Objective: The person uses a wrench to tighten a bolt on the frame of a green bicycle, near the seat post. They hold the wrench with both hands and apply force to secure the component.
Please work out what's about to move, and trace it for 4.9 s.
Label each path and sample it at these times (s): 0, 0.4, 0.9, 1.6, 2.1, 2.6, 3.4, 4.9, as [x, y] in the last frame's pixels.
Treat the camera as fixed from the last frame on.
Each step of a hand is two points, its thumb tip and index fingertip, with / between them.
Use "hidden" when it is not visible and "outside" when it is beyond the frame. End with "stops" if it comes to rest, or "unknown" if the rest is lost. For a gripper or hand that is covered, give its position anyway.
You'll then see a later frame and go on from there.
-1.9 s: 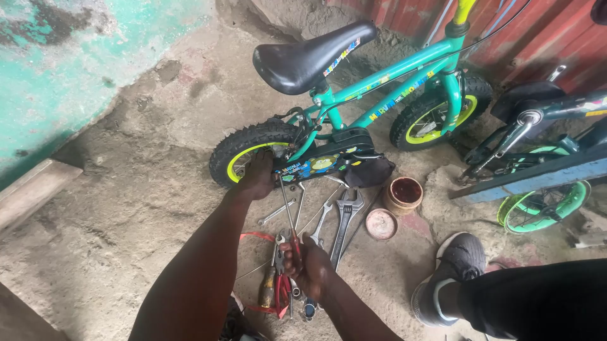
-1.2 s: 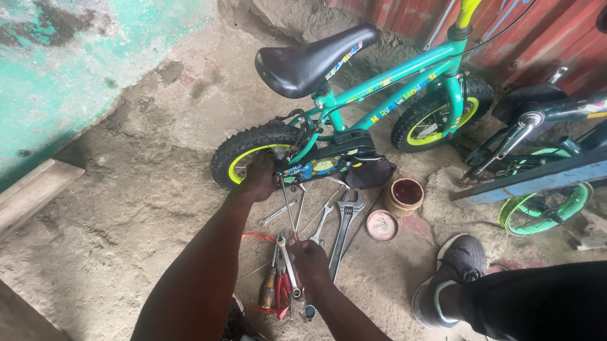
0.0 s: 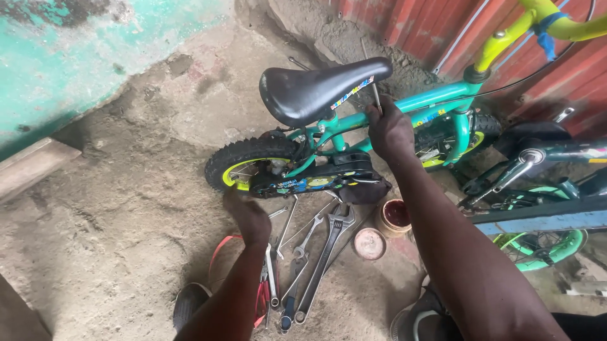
red-handled screwdriver: [377, 102] [378, 100] [377, 102] [389, 149] [380, 144] [381, 150] [382, 152] [370, 178]
black chain guard with stickers: [313, 181] [318, 179] [318, 178] [333, 170] [332, 169] [334, 168] [335, 168] [329, 172]
left hand: [247, 199]/[234, 185] [258, 181]/[254, 180] [340, 196]/[342, 181] [328, 173]/[330, 164] [329, 174]/[331, 162] [334, 171]/[330, 159] [342, 167]/[344, 153] [338, 168]/[340, 155]
right hand: [369, 108]/[372, 110] [371, 108]/[373, 112] [369, 109]/[369, 112] [369, 149]/[375, 164] [360, 155]/[362, 151] [352, 169]/[360, 150] [351, 168]/[358, 152] [370, 171]/[354, 175]

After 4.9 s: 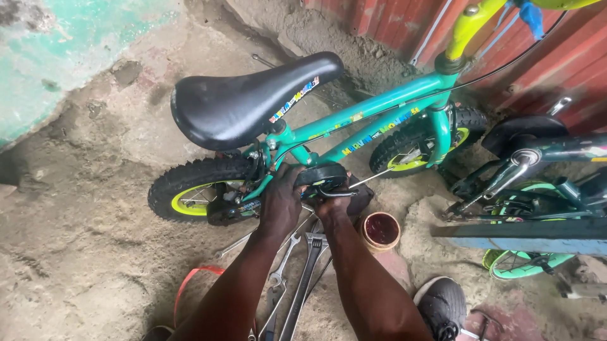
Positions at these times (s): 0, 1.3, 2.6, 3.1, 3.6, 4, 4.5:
red-handled screwdriver: [349, 188] [347, 191] [325, 196] [322, 202] [322, 195] [327, 201] [319, 203]
left hand: [305, 186]/[307, 170] [316, 172]/[301, 171] [316, 176]/[300, 170] [305, 188]/[300, 169] stops
right hand: [349, 180]/[332, 185] [345, 185]/[329, 187] [322, 197]/[312, 197] [321, 199]/[304, 196] [319, 188]/[303, 193] [333, 197]/[315, 196] [318, 197]/[318, 197]

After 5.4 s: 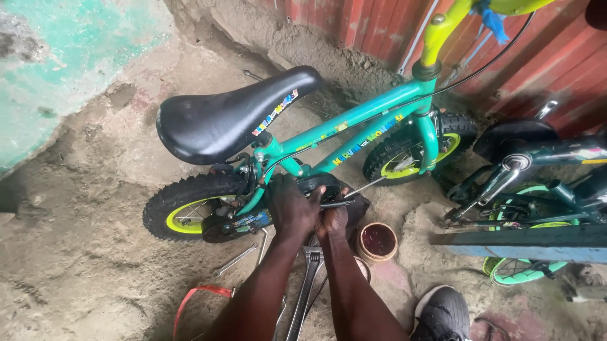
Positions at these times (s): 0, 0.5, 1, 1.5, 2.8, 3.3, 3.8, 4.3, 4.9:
red-handled screwdriver: [343, 197] [342, 199] [344, 196] [342, 196] [342, 208] [324, 274] [344, 257] [364, 204] [375, 192]
black chain guard with stickers: [285, 204] [281, 208] [276, 209] [271, 211] [292, 201] stops
left hand: [325, 191]/[296, 186] [322, 185]/[293, 186] [329, 183]/[293, 181] [321, 178]/[300, 183] [306, 201]/[293, 187] [300, 203]/[294, 189] [306, 207]/[296, 184] [309, 207]/[296, 185] [303, 211]/[291, 192]
right hand: [345, 190]/[332, 191] [341, 190]/[331, 192] [343, 189]/[328, 189] [344, 185]/[326, 186] [339, 199]/[327, 203] [315, 266]/[304, 265] [333, 248]/[335, 241] [356, 200]/[346, 194] [359, 187]/[355, 190]

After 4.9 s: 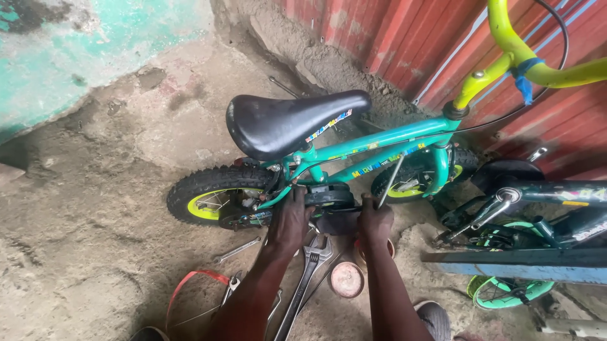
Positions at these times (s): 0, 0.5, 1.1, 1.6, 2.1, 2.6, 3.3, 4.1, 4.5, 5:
red-handled screwdriver: [381, 203] [354, 203] [356, 209] [353, 203] [354, 206] [359, 204] [370, 191] [377, 191] [336, 189] [384, 193]
black chain guard with stickers: [305, 205] [300, 202] [286, 213] [291, 207] [291, 209] [293, 209] [294, 209] [304, 205] [298, 210] [299, 207]
left hand: [312, 211]/[305, 192] [312, 209]/[309, 196] [244, 241]/[240, 240] [228, 194]/[230, 200] [231, 195]/[233, 200] [231, 197]/[224, 212] [234, 195]/[237, 208] [292, 194]/[290, 176] [292, 200]/[290, 177] [289, 202]/[290, 175]
right hand: [368, 197]/[363, 199] [342, 189]/[336, 213] [344, 194]/[336, 214] [339, 190]/[334, 212] [343, 191]/[347, 206] [353, 188]/[346, 205] [339, 193]/[356, 198] [387, 172]/[354, 183] [345, 164]/[340, 168] [391, 175]/[358, 195]

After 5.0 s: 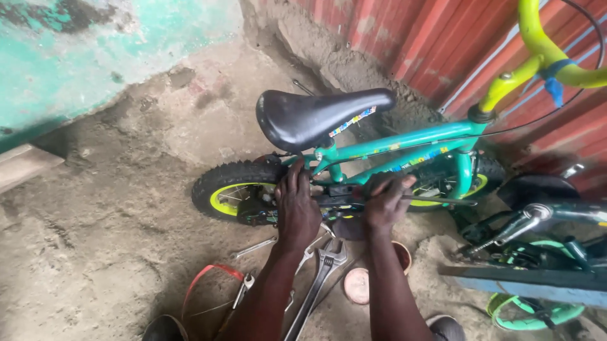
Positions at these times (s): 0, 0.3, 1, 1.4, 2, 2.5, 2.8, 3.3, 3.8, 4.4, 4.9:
red-handled screwdriver: [406, 197] [398, 197] [395, 211] [384, 193] [386, 187] [382, 186] [381, 185] [383, 189] [376, 196] [373, 198] [369, 192]
black chain guard with stickers: [318, 207] [319, 207] [324, 207] [323, 205] [323, 201] [323, 203] [324, 201] stops
left hand: [309, 201]/[312, 175] [309, 201]/[311, 175] [315, 201]/[314, 175] [319, 204]/[310, 176] [323, 207]/[318, 196] [323, 208]/[322, 195] [326, 205]/[323, 191] [332, 205]/[335, 187] [331, 203]/[330, 188] stops
right hand: [415, 180]/[379, 198] [386, 177]/[356, 193] [380, 198]/[379, 203] [362, 189]/[369, 193] [359, 184]/[369, 191] [360, 185]/[365, 189] [363, 186]/[366, 192] [366, 190]/[370, 200] [351, 203]/[363, 197] [346, 200]/[361, 187] [347, 196]/[361, 202]

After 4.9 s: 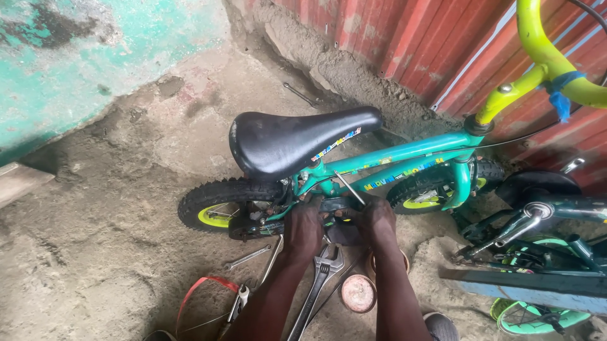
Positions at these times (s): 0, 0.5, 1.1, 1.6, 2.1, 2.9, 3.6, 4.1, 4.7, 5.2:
red-handled screwdriver: [362, 202] [365, 202] [364, 203] [365, 203] [381, 227] [368, 212] [364, 218] [359, 219] [352, 218] [349, 217]
black chain guard with stickers: [321, 212] [322, 212] [320, 213] [324, 212] [324, 215] [298, 217] [290, 224] stops
right hand: [339, 207]/[354, 212] [339, 208]/[354, 212] [349, 215]/[361, 219] [332, 206]/[352, 209] [364, 226]/[365, 217] [348, 212]/[351, 206] [347, 212]/[348, 205] [345, 209]/[345, 206] [338, 206]/[340, 203] [337, 208]/[337, 204]

